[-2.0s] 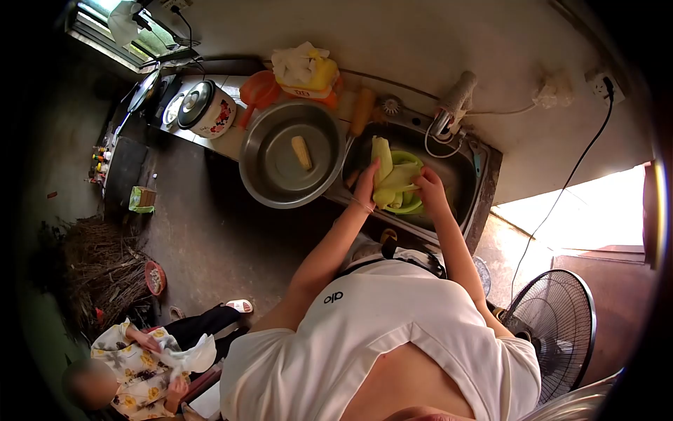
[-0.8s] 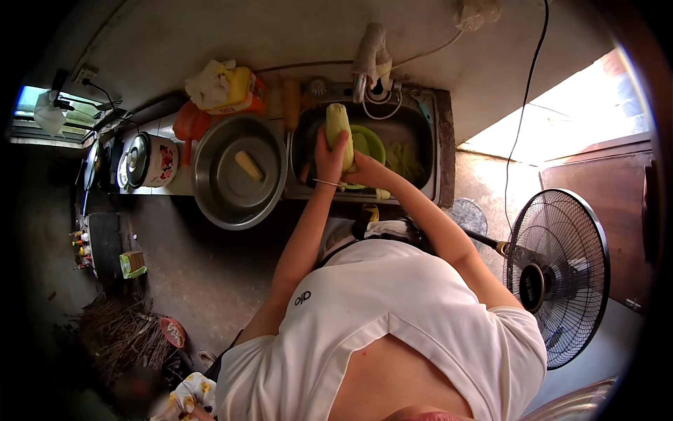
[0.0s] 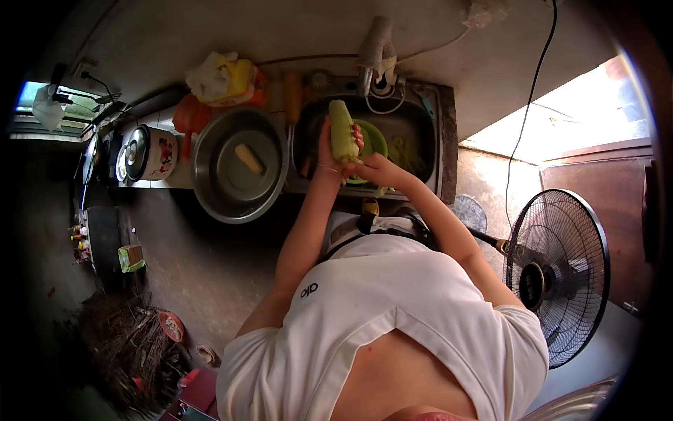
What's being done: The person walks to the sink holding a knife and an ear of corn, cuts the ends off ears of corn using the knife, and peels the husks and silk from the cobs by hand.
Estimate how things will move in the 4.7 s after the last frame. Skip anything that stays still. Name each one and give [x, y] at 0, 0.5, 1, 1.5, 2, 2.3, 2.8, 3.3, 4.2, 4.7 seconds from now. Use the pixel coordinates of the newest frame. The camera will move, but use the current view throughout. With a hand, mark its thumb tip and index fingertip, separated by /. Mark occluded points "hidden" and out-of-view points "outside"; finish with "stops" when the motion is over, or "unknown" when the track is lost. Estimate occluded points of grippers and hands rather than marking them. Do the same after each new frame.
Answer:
ear of corn: [342, 132] [342, 134] [352, 144] [366, 154] [364, 152] [368, 153] [367, 155] [360, 146] [319, 128] [346, 121]
left hand: [326, 116]/[353, 122] [328, 117]/[353, 123] [342, 128]/[357, 132] [373, 151]/[369, 137] [366, 145]/[370, 134] [380, 152]/[373, 135] [371, 147]/[374, 135] [357, 133]/[369, 126] [305, 119]/[319, 114] [341, 115]/[346, 106]
right hand: [352, 168]/[355, 176] [372, 161]/[367, 174] [391, 127]/[394, 129] [375, 126]/[378, 138] [382, 129]/[381, 137] [382, 124]/[377, 130] [383, 124]/[384, 134] [383, 124]/[381, 132] [373, 154]/[371, 158] [353, 156]/[359, 164]

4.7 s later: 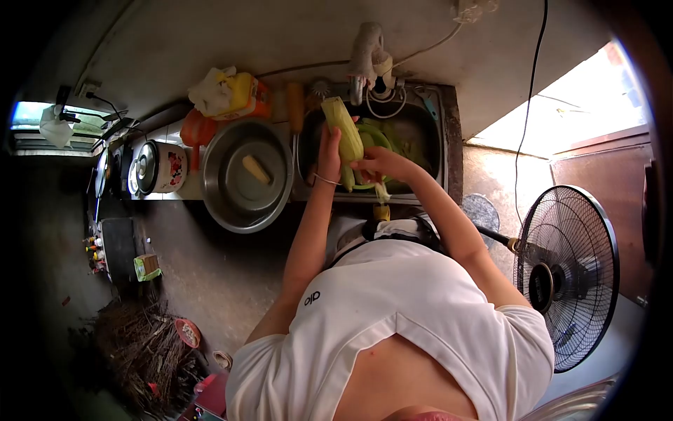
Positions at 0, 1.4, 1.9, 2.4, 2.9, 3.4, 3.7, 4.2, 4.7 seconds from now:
ear of corn: [343, 131] [340, 144] [357, 148] [376, 163] [371, 158] [371, 150] [351, 136] [333, 135] [343, 130]
left hand: [336, 125]/[342, 115] [336, 131]/[350, 131] [361, 144]/[354, 132] [383, 158]/[376, 141] [365, 142]/[379, 137] [367, 139]/[376, 133] [345, 130]/[356, 127] [330, 122]/[328, 120] [353, 119]/[339, 116]
right hand: [351, 165]/[359, 172] [395, 140]/[393, 147] [398, 148]/[402, 137] [383, 133]/[394, 141] [387, 135]/[390, 139] [386, 131]/[387, 133] [392, 130]/[394, 131] [386, 144]/[391, 121] [355, 166]/[374, 158]

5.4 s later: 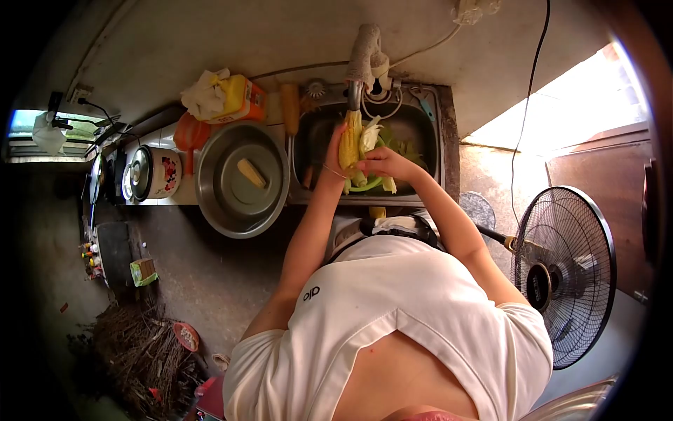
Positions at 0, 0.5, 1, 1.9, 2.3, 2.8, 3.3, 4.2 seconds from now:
ear of corn: [349, 141] [340, 145] [367, 162] [365, 154] [364, 152] [341, 135] [348, 137] [338, 125]
left hand: [342, 125]/[359, 122] [330, 130]/[345, 127] [364, 144]/[370, 140] [363, 137]/[374, 135] [359, 133]/[371, 131] [331, 123]/[339, 120] [343, 125]/[346, 121] [322, 112]/[337, 108]
right hand: [360, 166]/[369, 176] [392, 145]/[391, 149] [374, 132]/[387, 140] [381, 128]/[384, 137] [378, 124]/[379, 127] [360, 154]/[370, 148] [357, 175]/[374, 173] [360, 167]/[361, 169]

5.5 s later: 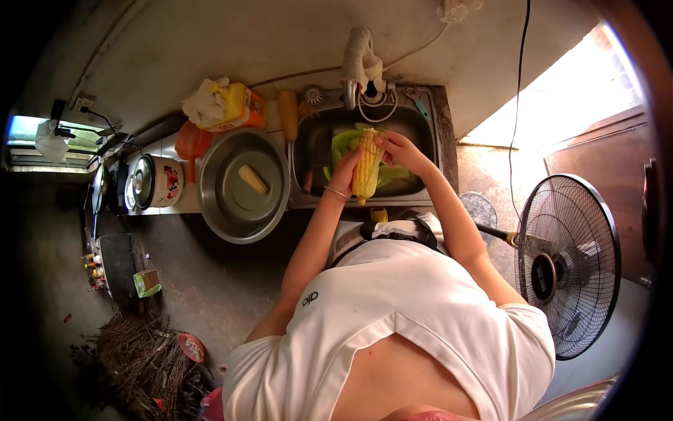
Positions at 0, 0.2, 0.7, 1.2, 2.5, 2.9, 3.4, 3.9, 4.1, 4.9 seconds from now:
ear of corn: [366, 165] [367, 167] [309, 201] [261, 287] [226, 404] outside outside outside outside outside
left hand: [360, 147]/[372, 146] [360, 150]/[371, 146] [304, 187]/[302, 176] [250, 282]/[246, 279] [220, 406]/[226, 407] outside outside outside outside outside
right hand: [377, 140]/[378, 148] [375, 140]/[380, 148] [297, 172]/[311, 174] [241, 282]/[248, 273] [229, 398]/[232, 382] [212, 417]/[214, 413] outside outside outside outside

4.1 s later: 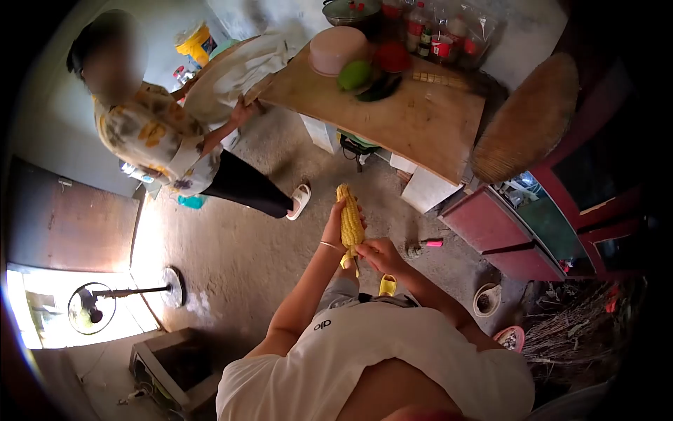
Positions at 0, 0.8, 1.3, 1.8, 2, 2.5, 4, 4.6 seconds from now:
ear of corn: [350, 217] [307, 158] [306, 142] [313, 142] [313, 144] [315, 140] [305, 187] [298, 211]
left hand: [343, 198]/[357, 195] [298, 143]/[314, 147] [292, 129]/[305, 128] [296, 124]/[295, 132] [294, 129]/[291, 138] [294, 131]/[299, 134] [286, 191]/[291, 198] [310, 221]/[312, 225]
right hand: [360, 246]/[361, 257] [327, 165]/[321, 172] [308, 158]/[310, 165] [314, 158]/[314, 160] [315, 158]/[315, 165] [324, 150]/[315, 163] [319, 177]/[322, 202] [302, 199]/[314, 214]

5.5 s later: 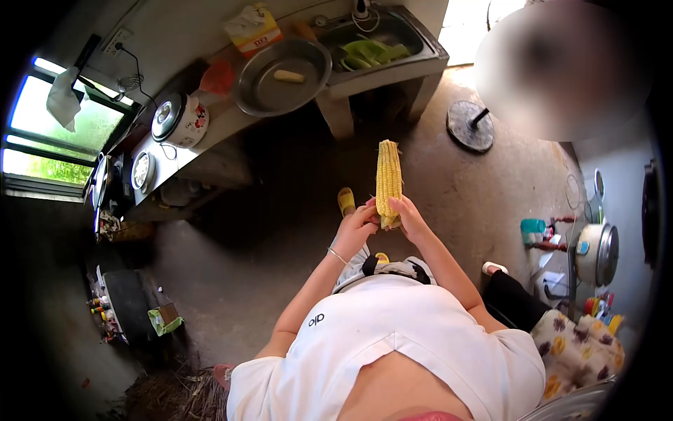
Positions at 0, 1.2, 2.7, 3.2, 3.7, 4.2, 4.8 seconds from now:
ear of corn: [388, 183] [330, 4] [317, 12] [328, 6] [332, 3] [334, 4] [337, 6]
left hand: [373, 224]/[380, 209] outside/[329, 3] [322, 6]/[316, 9] [337, 3]/[326, 1] [340, 3]/outside [342, 2]/outside [346, 3]/[335, 1]
right hand: [390, 199]/[375, 200] [385, 20]/[385, 14] [381, 21]/[383, 18] outside outside outside/[342, 1] outside/[349, 6]

